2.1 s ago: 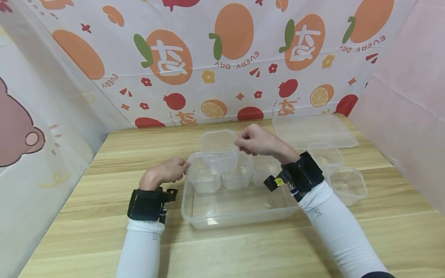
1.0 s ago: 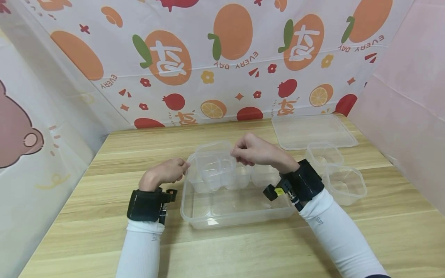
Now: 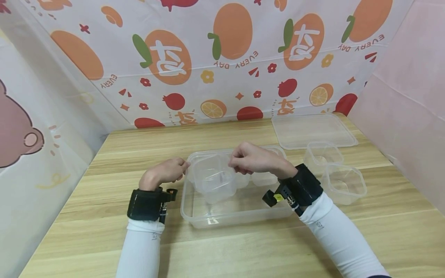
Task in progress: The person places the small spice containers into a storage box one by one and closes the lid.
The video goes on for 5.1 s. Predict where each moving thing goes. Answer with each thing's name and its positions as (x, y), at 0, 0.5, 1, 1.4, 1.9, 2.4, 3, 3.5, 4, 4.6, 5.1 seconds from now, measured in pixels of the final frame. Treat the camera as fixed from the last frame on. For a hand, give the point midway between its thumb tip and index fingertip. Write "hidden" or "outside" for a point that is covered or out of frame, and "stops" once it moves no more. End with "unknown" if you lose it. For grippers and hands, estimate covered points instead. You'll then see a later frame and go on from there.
small clear plastic container: (214, 178) (214, 184) (212, 189) (210, 193) (210, 196) (208, 199) stops
right hand: (221, 169) (221, 173) (219, 178) (216, 184) (216, 189) (215, 192) (212, 199) stops

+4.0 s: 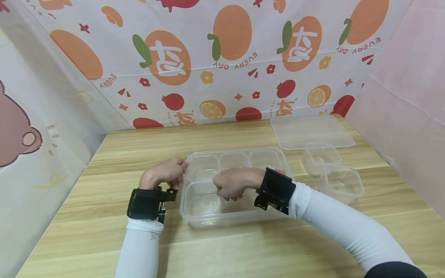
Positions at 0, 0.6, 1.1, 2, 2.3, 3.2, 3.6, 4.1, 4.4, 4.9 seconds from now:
right hand: (212, 198) (212, 199) (211, 199) (225, 167) (230, 160) (248, 154) (252, 154) (251, 154) (256, 151) (274, 137)

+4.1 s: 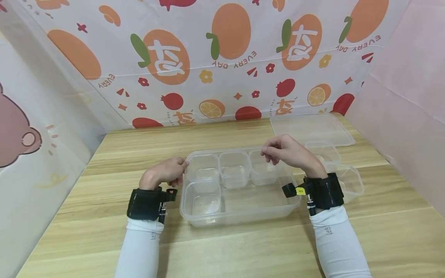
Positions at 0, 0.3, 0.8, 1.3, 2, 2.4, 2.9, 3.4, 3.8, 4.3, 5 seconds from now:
small clear plastic container: (325, 153) (325, 153) (325, 153) (325, 153) (325, 153) (325, 153) (325, 153) (325, 153) (325, 153) (325, 153) (312, 159)
right hand: (251, 154) (256, 151) (274, 137) (283, 127) (299, 127) (304, 128) (313, 134) (318, 141) (325, 148) (323, 155) (327, 157)

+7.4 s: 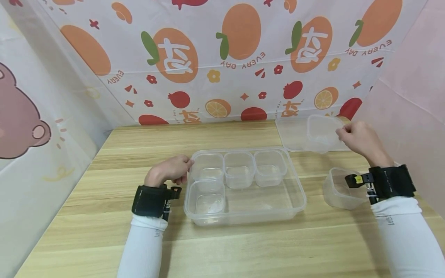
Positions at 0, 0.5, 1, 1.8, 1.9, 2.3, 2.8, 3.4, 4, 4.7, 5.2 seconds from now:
small clear plastic container: (323, 134) (321, 134) (318, 132) (308, 135) (307, 136) (305, 137) (300, 141) (294, 148) (287, 159) (273, 163) (263, 174)
right hand: (332, 136) (331, 134) (325, 131) (318, 134) (317, 134) (316, 135) (309, 139) (304, 145) (296, 154) (282, 154) (271, 164)

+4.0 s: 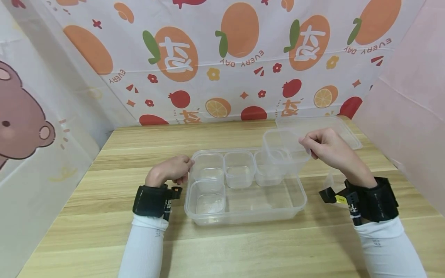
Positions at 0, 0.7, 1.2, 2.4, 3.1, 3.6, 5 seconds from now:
small clear plastic container: (286, 153) (271, 156) (262, 168) (252, 178) (247, 185) (244, 190) (242, 191)
right hand: (294, 148) (280, 148) (269, 158) (260, 168) (253, 177) (250, 180) (252, 187)

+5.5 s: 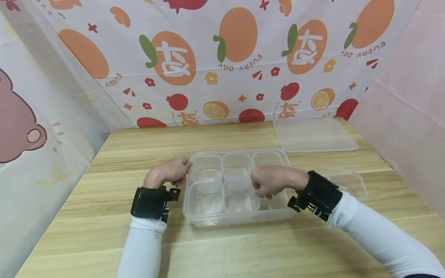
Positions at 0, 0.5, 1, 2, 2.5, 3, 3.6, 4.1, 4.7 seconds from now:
right hand: (253, 196) (254, 196) (253, 196) (248, 191) (254, 183) (260, 179) (263, 172) (267, 169) (275, 170)

